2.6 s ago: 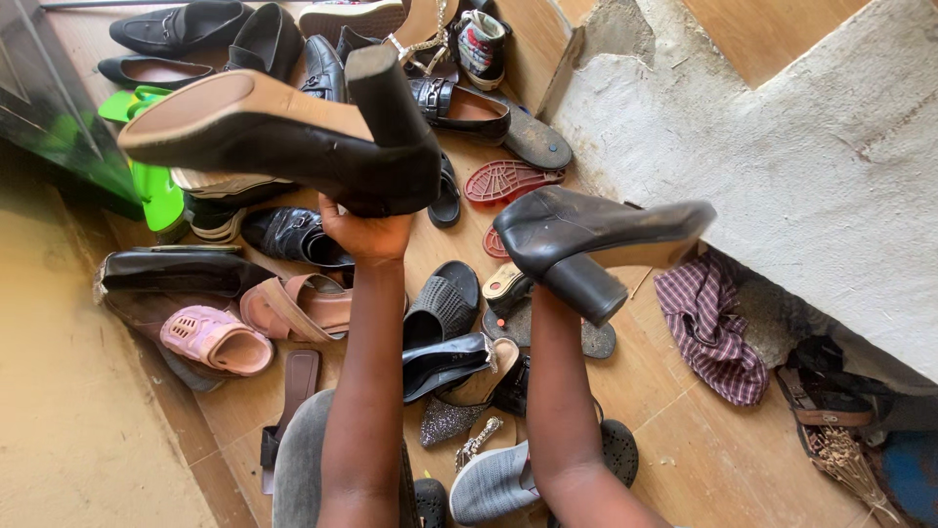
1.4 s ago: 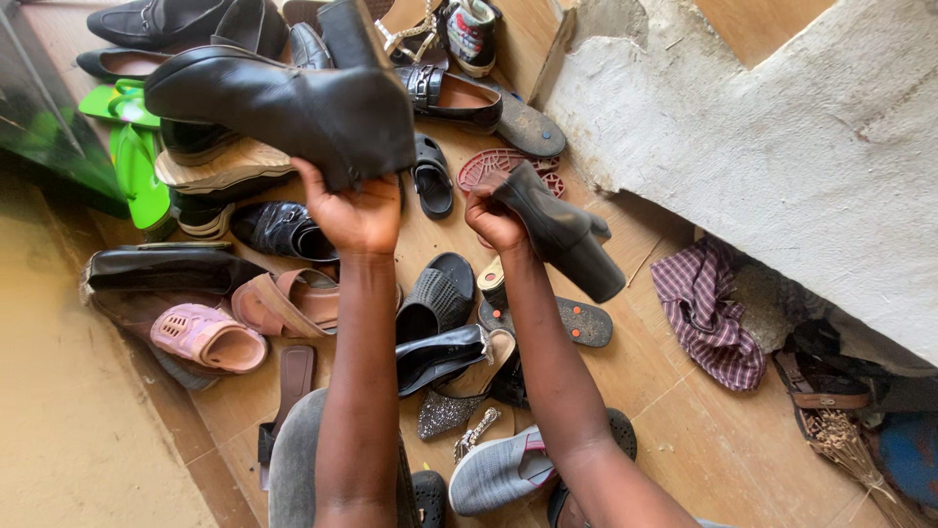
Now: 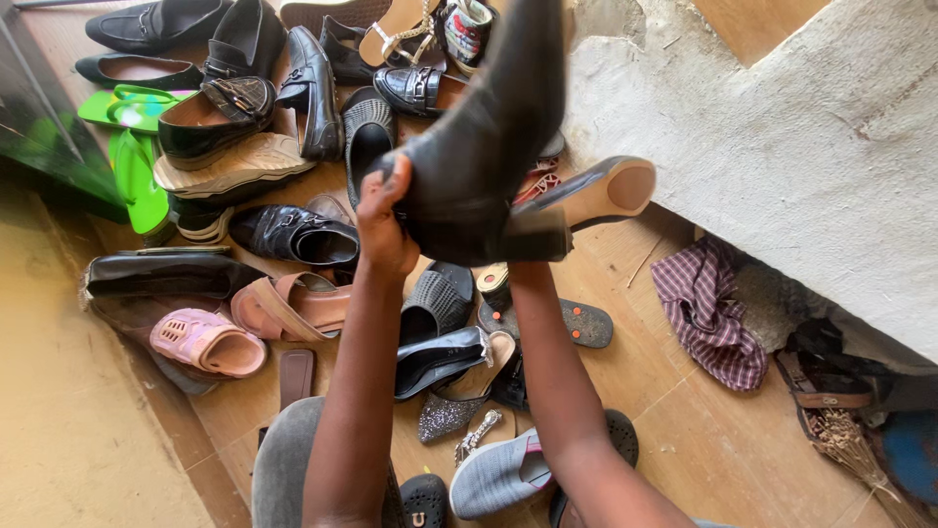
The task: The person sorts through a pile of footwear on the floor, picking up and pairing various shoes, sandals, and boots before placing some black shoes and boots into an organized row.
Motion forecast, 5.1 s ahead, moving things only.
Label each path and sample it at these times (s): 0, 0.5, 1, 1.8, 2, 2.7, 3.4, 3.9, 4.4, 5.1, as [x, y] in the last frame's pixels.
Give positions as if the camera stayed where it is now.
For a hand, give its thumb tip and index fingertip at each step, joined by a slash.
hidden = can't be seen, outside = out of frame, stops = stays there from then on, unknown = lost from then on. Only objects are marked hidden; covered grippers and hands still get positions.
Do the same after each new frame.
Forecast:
black block-heel ankle boot: [481, 147] [342, 182] [366, 152] [417, 124] [427, 106] [390, 147] [333, 148] [414, 128] [236, 159] [268, 137]
black block-heel ankle boot: [586, 198] [431, 176] [530, 151] [492, 142] [505, 135] [448, 133] [554, 115] [511, 143] [668, 188] [602, 150]
left hand: [405, 167]/[421, 174] [370, 166]/[365, 188] [380, 178]/[391, 171] [427, 184]/[436, 172] [426, 165]/[442, 165] [462, 182]/[472, 204] [427, 206]/[441, 209] [411, 178]/[424, 171] [308, 167]/[332, 148] [319, 176]/[340, 158]
right hand: [533, 177]/[521, 176] [492, 200]/[482, 191] [542, 185]/[530, 193] [528, 210]/[506, 200] [541, 203]/[521, 193] [488, 228]/[481, 211] [550, 233]/[540, 199] [578, 187]/[528, 164] [572, 211]/[578, 211] [580, 181]/[559, 167]

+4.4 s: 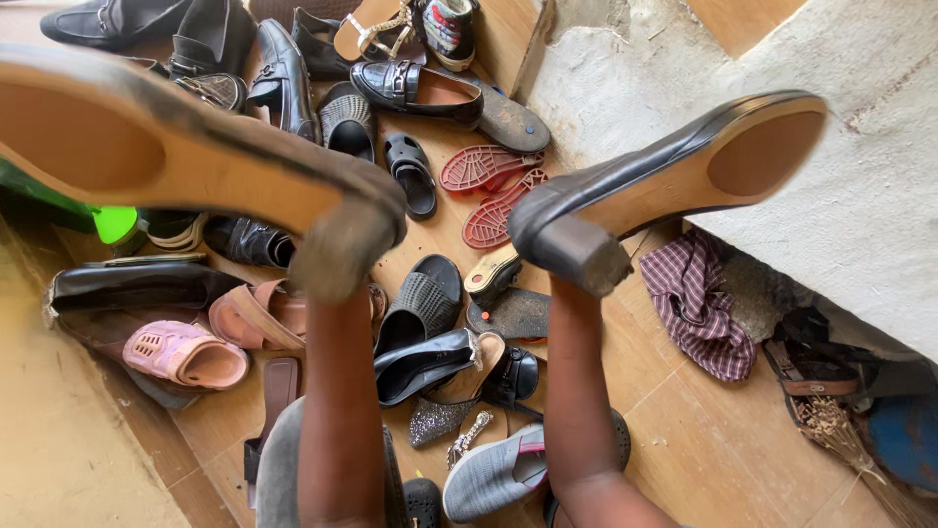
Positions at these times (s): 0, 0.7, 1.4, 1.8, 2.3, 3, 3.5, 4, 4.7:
black block-heel ankle boot: [220, 161] [253, 139] [303, 240] [322, 236] [291, 247] [285, 244] [271, 224] [337, 162] [406, 217]
black block-heel ankle boot: [660, 183] [592, 146] [584, 225] [540, 243] [538, 237] [562, 232] [578, 206] [487, 127] [451, 199]
left hand: [294, 169]/[319, 149] [307, 177]/[328, 158] [356, 193]/[376, 174] [379, 207]/[399, 190] [352, 207]/[371, 186] [348, 204]/[364, 181] [318, 221]/[328, 193] [319, 167]/[337, 174] [462, 287]/[436, 256]
right hand: [564, 209]/[570, 209] [570, 178]/[549, 164] [537, 195]/[520, 182] [509, 208]/[494, 197] [501, 207]/[491, 201] [514, 206]/[501, 199] [530, 196]/[511, 184] [527, 144]/[510, 168] [446, 251]/[470, 237]

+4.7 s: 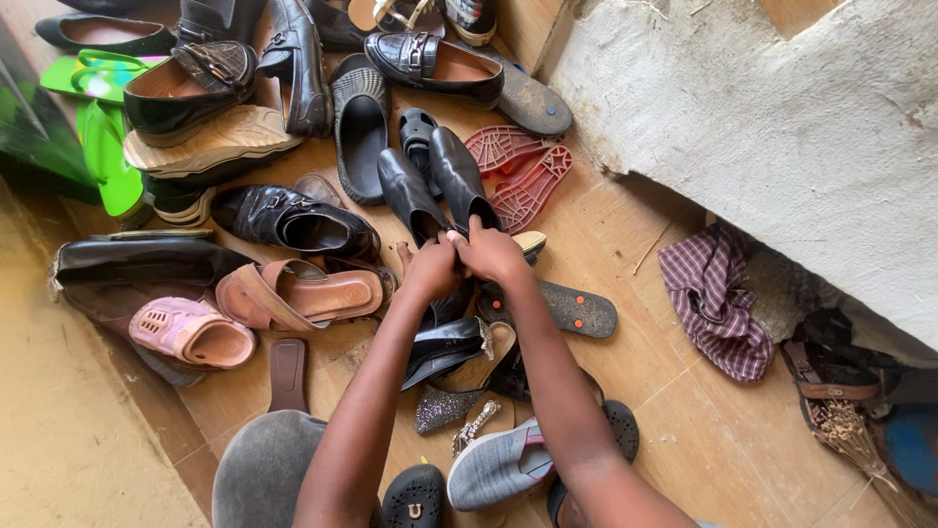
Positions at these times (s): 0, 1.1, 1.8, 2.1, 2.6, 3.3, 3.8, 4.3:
black block-heel ankle boot: [412, 198] [644, 236] [877, 511] outside outside outside outside hidden
black block-heel ankle boot: [460, 180] [750, 293] outside outside outside outside outside outside
left hand: [468, 273]/[442, 240] [650, 259]/[647, 256] [901, 514]/[900, 506] outside outside outside outside outside
right hand: [453, 236]/[478, 221] [671, 274]/[690, 277] outside outside outside outside outside outside

